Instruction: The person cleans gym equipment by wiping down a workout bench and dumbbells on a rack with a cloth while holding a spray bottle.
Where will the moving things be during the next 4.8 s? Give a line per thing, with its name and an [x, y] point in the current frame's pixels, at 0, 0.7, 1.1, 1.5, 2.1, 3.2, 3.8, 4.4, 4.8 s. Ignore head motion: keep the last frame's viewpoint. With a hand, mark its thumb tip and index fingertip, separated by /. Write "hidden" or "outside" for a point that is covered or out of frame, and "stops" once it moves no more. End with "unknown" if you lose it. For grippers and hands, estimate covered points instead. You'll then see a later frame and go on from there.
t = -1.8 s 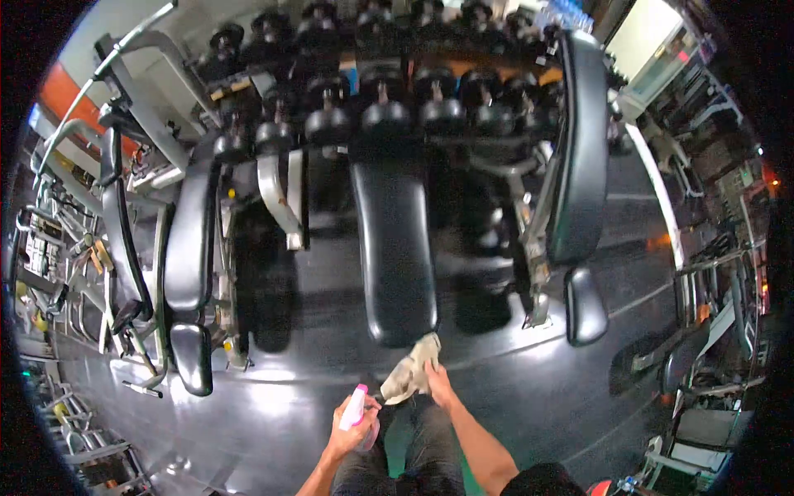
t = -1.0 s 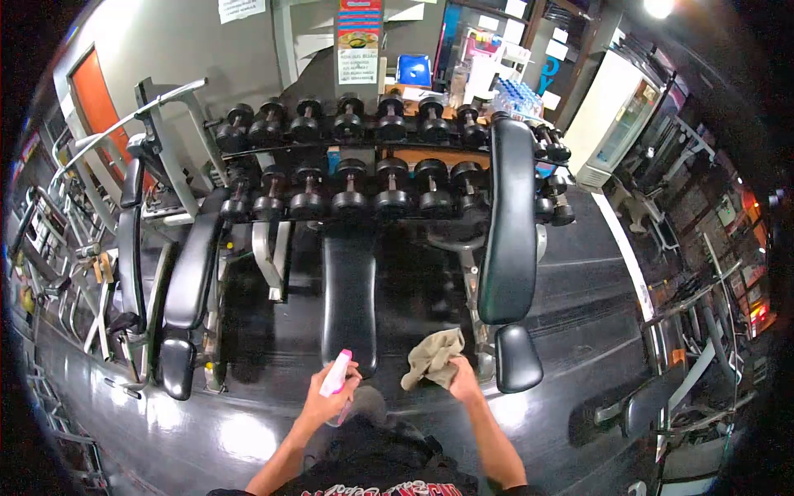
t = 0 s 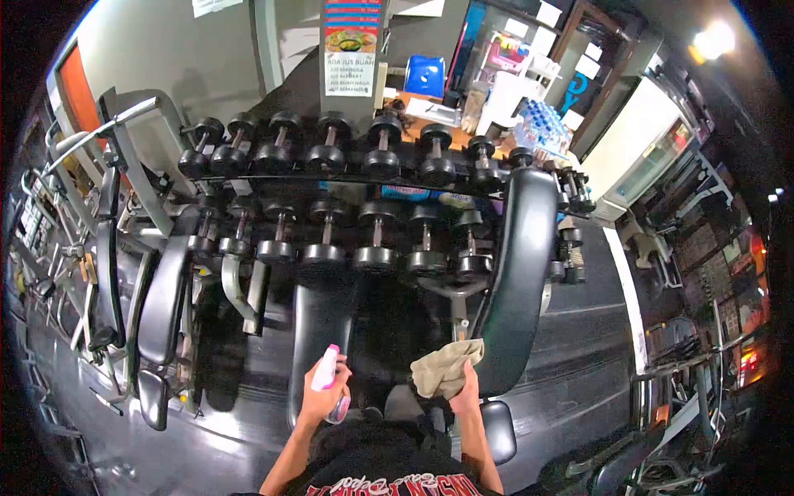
spray bottle with white and pink head: [330, 379] [338, 240] [341, 208] [336, 170] [342, 128] [371, 126] [374, 151] stops
beige cleaning cloth: [444, 368] [441, 241] [432, 209] [420, 182] [418, 155] [415, 120] [385, 131] [407, 135] [392, 120]
left hand: [348, 374]/[345, 360] [350, 231]/[347, 223] [354, 204]/[348, 198] [351, 167]/[346, 160] [355, 123]/[356, 122] [383, 122]/[380, 123] [383, 144]/[381, 147] stops
right hand: [469, 361]/[452, 353] [458, 231]/[446, 231] [447, 201]/[438, 202] [435, 175]/[427, 177] [435, 151]/[428, 150] [411, 120]/[413, 120] [360, 139]/[360, 138] [404, 137]/[404, 142] [391, 117]/[396, 123]

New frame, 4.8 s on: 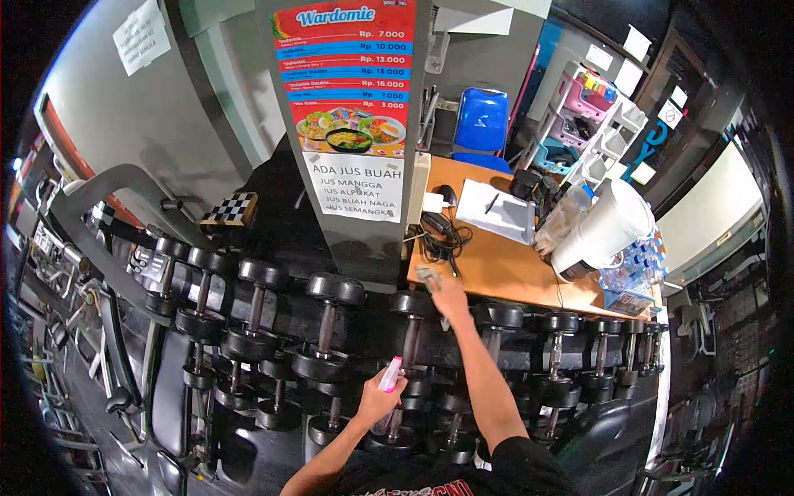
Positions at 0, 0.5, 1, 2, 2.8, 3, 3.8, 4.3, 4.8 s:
spray bottle with white and pink head: [388, 388] [387, 385] [387, 390] [368, 411] [335, 417] [347, 419] [390, 407] [398, 405] [373, 423]
beige cleaning cloth: [431, 283] [440, 286] [381, 290] [420, 324] [400, 330] [442, 327] [500, 373] [476, 344] [433, 350]
left hand: [405, 380]/[403, 375] [403, 381]/[400, 376] [405, 381]/[399, 375] [381, 403]/[380, 397] [349, 407]/[344, 396] [366, 412]/[364, 403] [405, 404]/[398, 403] [415, 398]/[408, 395] [391, 415]/[387, 411]
right hand: [429, 280]/[437, 285] [429, 268]/[438, 281] [386, 286]/[396, 292] [436, 323]/[424, 319] [437, 322]/[429, 316] [486, 326]/[477, 315] [529, 376]/[521, 368] [466, 351]/[467, 344] [427, 368]/[430, 367]

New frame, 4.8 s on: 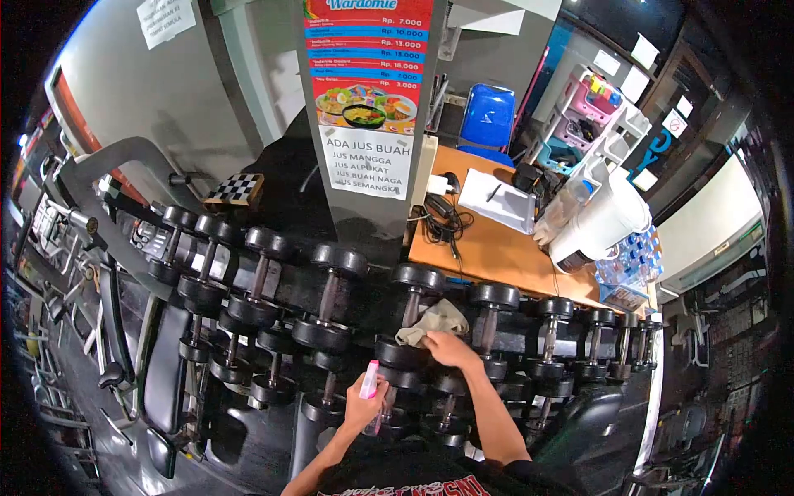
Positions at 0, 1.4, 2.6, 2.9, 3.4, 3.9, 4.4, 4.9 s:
spray bottle with white and pink head: [370, 392] [357, 390] [353, 405] [349, 412] [346, 408] [334, 413] stops
beige cleaning cloth: [432, 322] [405, 331] [370, 320] [371, 328] [418, 360] [398, 349] [429, 353] [401, 349]
left hand: [388, 384]/[383, 380] [372, 382]/[370, 377] [369, 397]/[365, 393] [364, 403]/[361, 399] [361, 400]/[358, 396] [351, 404]/[347, 400] stops
right hand: [425, 340]/[428, 340] [373, 338]/[380, 337] [370, 327]/[375, 328] [377, 335]/[382, 335] [422, 373]/[419, 359] [365, 364]/[366, 358] [422, 368]/[424, 358] [365, 360]/[363, 356]

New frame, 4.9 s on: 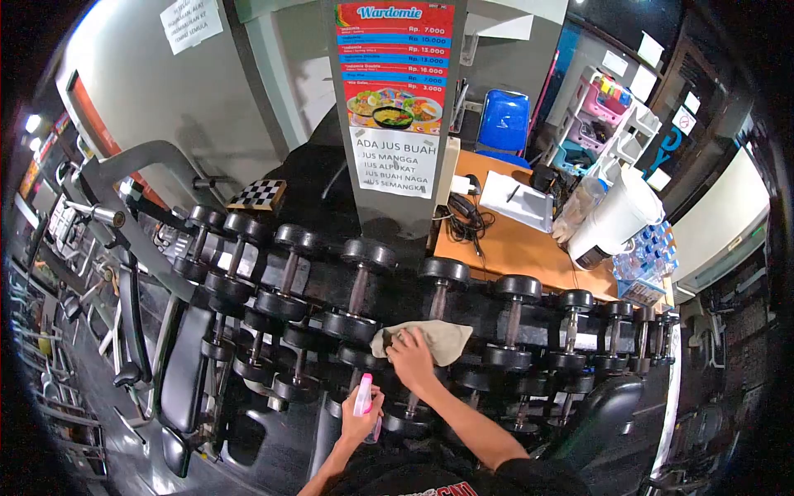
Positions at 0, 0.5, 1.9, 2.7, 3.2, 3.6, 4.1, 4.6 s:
spray bottle with white and pink head: [366, 403] [342, 400] [349, 407] [344, 432] [354, 439] [351, 443] [360, 438] [361, 439]
beige cleaning cloth: [429, 340] [420, 342] [427, 392] [473, 366] [440, 348] [431, 347] [448, 349] [444, 431]
left hand: [382, 396]/[378, 391] [361, 398]/[359, 390] [366, 405]/[364, 399] [359, 426]/[356, 421] [371, 435]/[369, 430] [368, 439]/[364, 433] [376, 434]/[374, 428] [379, 432]/[377, 427]
right hand: [394, 351]/[392, 347] [413, 360]/[404, 352] [453, 382]/[443, 373] [473, 370]/[480, 356] [396, 346]/[395, 336] [406, 352]/[402, 349] [453, 365]/[455, 351] [462, 433]/[464, 424]

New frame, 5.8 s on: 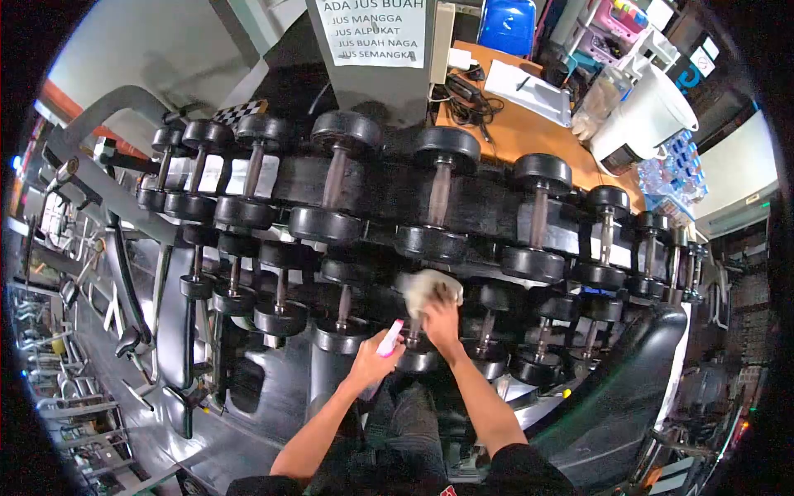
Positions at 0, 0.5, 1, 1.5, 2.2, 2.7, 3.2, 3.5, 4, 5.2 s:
spray bottle with white and pink head: [385, 350] [365, 372] [377, 367] [373, 363] [366, 359] [365, 353] [372, 356] [370, 355] [363, 352] [333, 358]
beige cleaning cloth: [429, 290] [400, 273] [411, 284] [454, 286] [396, 274] [456, 298] [438, 292] [425, 289] [401, 281] [385, 296]
left hand: [402, 346]/[399, 341] [382, 366]/[379, 363] [392, 364]/[390, 359] [391, 359]/[388, 354] [383, 355]/[380, 351] [382, 351]/[380, 344] [388, 355]/[387, 349] [387, 354]/[385, 349] [379, 352]/[378, 346] [348, 359]/[349, 351]
right hand: [428, 310]/[421, 299] [396, 291]/[398, 284] [422, 295]/[411, 281] [449, 297]/[448, 291] [395, 295]/[397, 287] [454, 280]/[453, 279] [458, 274]/[460, 274] [447, 262]/[451, 262] [420, 292]/[408, 282] [406, 292]/[399, 285]

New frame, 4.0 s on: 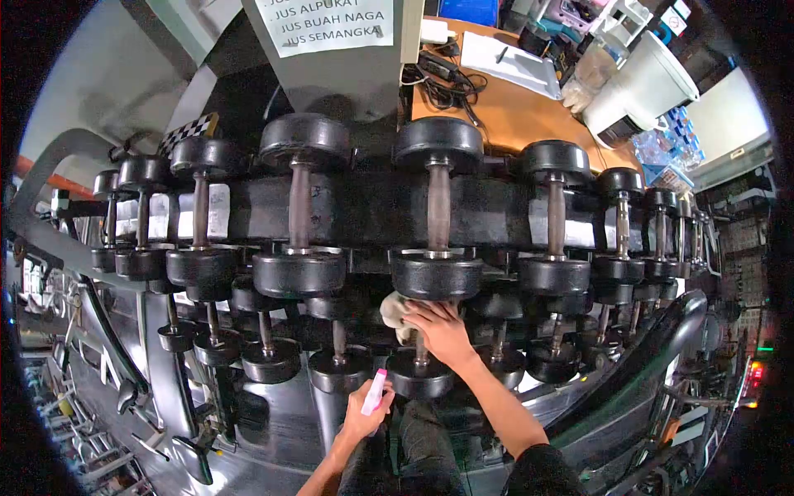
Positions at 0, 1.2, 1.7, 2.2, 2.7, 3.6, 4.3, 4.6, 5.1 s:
spray bottle with white and pink head: [373, 398] [341, 410] [349, 404] [382, 419] [395, 432] [414, 415] [390, 437] [376, 437] [368, 439]
beige cleaning cloth: [402, 312] [382, 318] [513, 356] [441, 366] [445, 370] [489, 351] [422, 353] [383, 342] [430, 351]
left hand: [391, 395]/[388, 387] [359, 408]/[357, 398] [368, 404]/[368, 393] [401, 413]/[397, 405] [412, 423]/[406, 416] [430, 404]/[424, 400] [404, 430]/[399, 424] [390, 429]/[386, 422] [383, 432]/[379, 427]
right hand: [426, 321]/[411, 312] [404, 310]/[395, 303] [516, 371]/[512, 353] [446, 376]/[457, 364] [448, 388]/[456, 371] [485, 372]/[494, 353] [417, 348]/[411, 338] [379, 361]/[383, 353] [438, 346]/[444, 342]

